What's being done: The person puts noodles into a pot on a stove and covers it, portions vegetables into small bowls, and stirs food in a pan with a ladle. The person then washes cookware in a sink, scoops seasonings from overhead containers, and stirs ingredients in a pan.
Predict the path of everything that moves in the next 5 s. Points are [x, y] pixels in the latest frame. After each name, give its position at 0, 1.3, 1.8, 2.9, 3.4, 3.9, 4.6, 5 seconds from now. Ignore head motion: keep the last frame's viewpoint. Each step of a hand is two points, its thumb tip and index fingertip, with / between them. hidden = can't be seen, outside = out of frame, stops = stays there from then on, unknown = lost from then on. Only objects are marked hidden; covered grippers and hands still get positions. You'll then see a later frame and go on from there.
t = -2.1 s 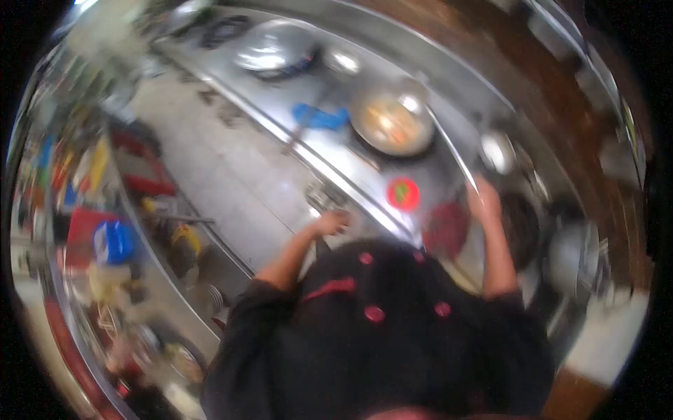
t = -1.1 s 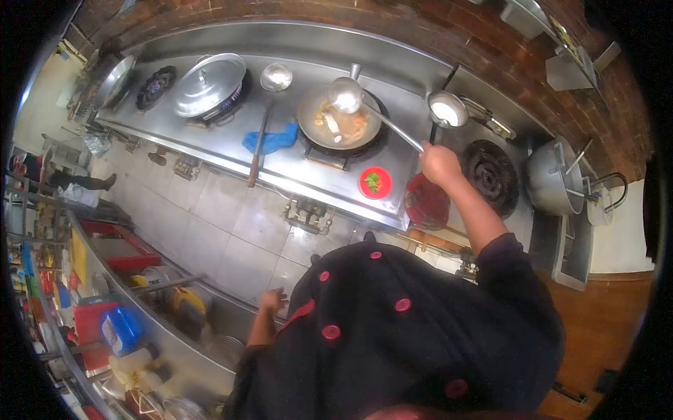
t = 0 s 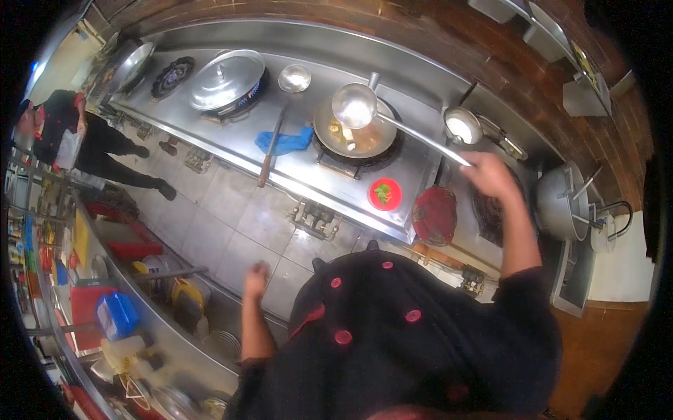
long-handled steel ladle: [355, 106] [305, 267] [316, 277] [366, 3] [375, 107] [356, 103] [372, 96] [354, 54]

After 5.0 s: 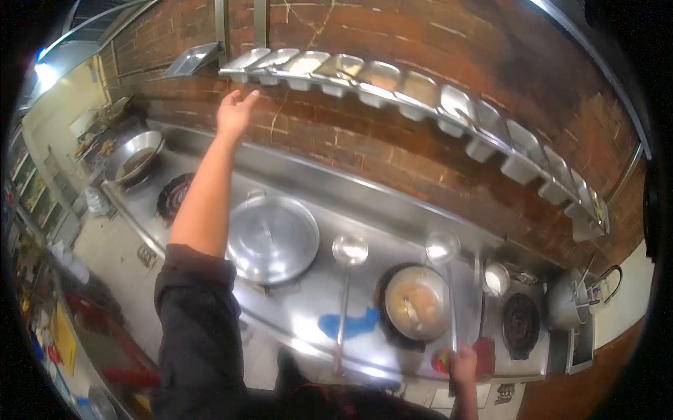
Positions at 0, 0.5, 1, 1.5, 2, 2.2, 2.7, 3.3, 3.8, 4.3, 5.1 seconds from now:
long-handled steel ladle: [443, 249] [444, 255] [433, 251] [440, 260] [467, 295] [471, 313] [426, 319] [431, 307] [441, 306] [457, 306] [458, 318]
small metal seasoning spoon: hidden [264, 53] [252, 48] [234, 56] [310, 161] [407, 269] [416, 229] [225, 59] hidden hidden hidden
left hand: [258, 92]/[243, 94] [252, 49]/[250, 49] [248, 42]/[245, 48] [229, 44]/[229, 51] [254, 141]/[257, 147] [381, 260]/[379, 264] [371, 237]/[374, 230] [201, 62]/[210, 64] [216, 102]/[224, 106] [263, 352]/[261, 356] [276, 372]/[276, 369]
right hand: [451, 354]/[452, 345] [421, 367]/[423, 356] [410, 368]/[410, 358] [409, 376]/[415, 361] [426, 398]/[431, 386] [432, 411]/[438, 399] [418, 414]/[427, 405] [402, 395]/[407, 389] [409, 391]/[414, 385] [436, 388]/[439, 381] [425, 398]/[433, 387]

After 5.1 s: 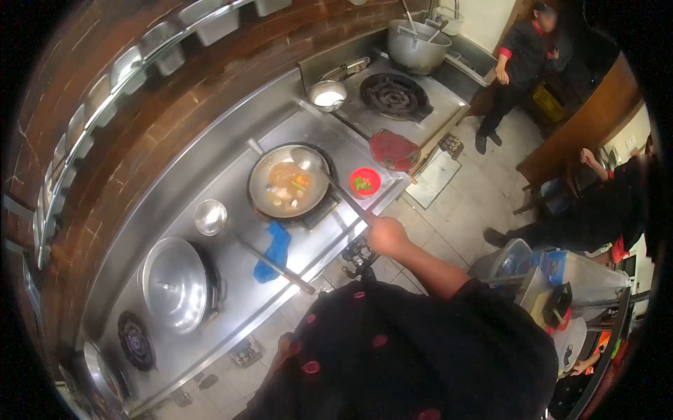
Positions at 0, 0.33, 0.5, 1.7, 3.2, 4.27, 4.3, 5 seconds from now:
long-handled steel ladle: [308, 160] [282, 178] [274, 182] [292, 182] [305, 163] [378, 163] [375, 163] [307, 169]
left hand: [301, 337]/[299, 334] [304, 349]/[301, 349] [302, 351]/[300, 352] [300, 284]/[301, 292] [300, 293]/[297, 302] [315, 307]/[315, 306] [315, 308]/[316, 307] [313, 317]/[312, 317]
right hand: [373, 232]/[369, 217] [344, 245]/[347, 243] [343, 249]/[342, 244] [366, 229]/[362, 232] [379, 232]/[370, 229] [443, 249]/[441, 233] [443, 250]/[441, 233] [402, 229]/[395, 213]

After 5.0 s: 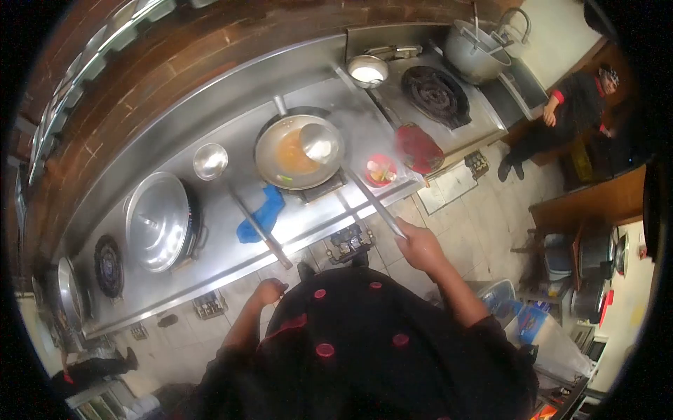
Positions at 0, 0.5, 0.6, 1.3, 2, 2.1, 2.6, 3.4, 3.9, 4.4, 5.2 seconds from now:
long-handled steel ladle: [320, 143] [278, 166] [279, 167] [308, 155] [391, 152] [395, 150] [314, 129] [292, 155] [391, 149] [399, 143] [297, 153]
left hand: [283, 291]/[283, 290] [278, 307]/[279, 308] [278, 306]/[278, 307] [275, 296]/[274, 296] [284, 287]/[283, 285] [283, 287]/[284, 285] [280, 295]/[279, 295] [273, 311]/[273, 307] [276, 308]/[273, 305] [278, 295]/[278, 298] [277, 328]/[276, 323]
right hand: [399, 238]/[398, 218] [363, 237]/[355, 229] [362, 237]/[354, 228] [385, 247]/[376, 236] [437, 269]/[440, 252] [437, 270]/[441, 253] [380, 213]/[379, 196] [375, 233]/[366, 223] [440, 254]/[436, 240] [451, 260]/[453, 241] [364, 219]/[359, 211]

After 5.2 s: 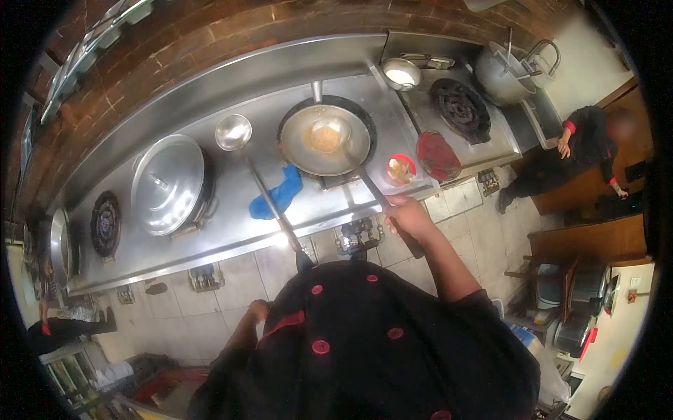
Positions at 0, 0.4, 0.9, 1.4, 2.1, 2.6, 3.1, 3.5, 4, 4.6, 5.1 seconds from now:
long-handled steel ladle: [331, 135] [356, 134] [429, 145] [428, 144] [345, 125] [378, 131] [419, 146] [428, 133] [441, 128] [377, 145] [343, 156]
small red bowl: [401, 169] [401, 169] [401, 169] [401, 169] [401, 169] [401, 169] [401, 169] [404, 169] [405, 169] [376, 287] outside
left hand: [272, 312]/[271, 306] [274, 301]/[272, 300] [288, 290]/[287, 289] [301, 299]/[303, 296] [301, 305]/[300, 299] [302, 305]/[303, 298] [363, 242]/[358, 245] [412, 190]/[402, 157] [417, 179]/[403, 150] [398, 291]/[364, 294] outside
right hand: [387, 210]/[382, 203] [425, 230]/[416, 218] [469, 246]/[464, 232] [474, 255]/[476, 237] [405, 199]/[402, 184] [452, 226]/[443, 214] [487, 234]/[485, 216] [499, 221]/[494, 206] [504, 213]/[496, 199] [462, 187]/[450, 181] [423, 174]/[412, 166]

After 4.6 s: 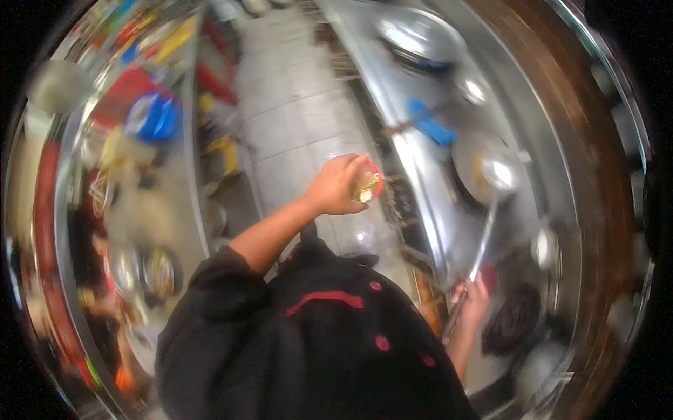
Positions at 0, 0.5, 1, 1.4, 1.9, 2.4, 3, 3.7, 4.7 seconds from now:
long-handled steel ladle: [500, 174] [484, 147] [485, 155] [483, 155] [489, 164] [484, 156] [518, 165] [551, 200] [540, 185]
small red bowl: [366, 182] [178, 179] [130, 210] [131, 215] [130, 216] [132, 217] [132, 217] hidden hidden
dark red pot holder: [488, 278] [488, 278] [488, 278] [488, 278] [488, 278] [488, 278] [488, 278] [492, 280] [505, 117]
left hand: [362, 202]/[367, 155] [188, 190]/[160, 170] [138, 208]/[119, 209] [137, 211]/[134, 209] [127, 209]/[114, 215] [111, 208]/[103, 211] [252, 151]/[249, 151] [481, 303]/[478, 303] [532, 110]/[530, 102]
right hand: [469, 280]/[471, 268] [477, 234]/[480, 227] [480, 225]/[475, 231] [477, 229]/[470, 237] [480, 237]/[473, 243] [476, 237]/[469, 244] [470, 261]/[483, 256] [506, 303]/[508, 287] [485, 267]/[491, 260]

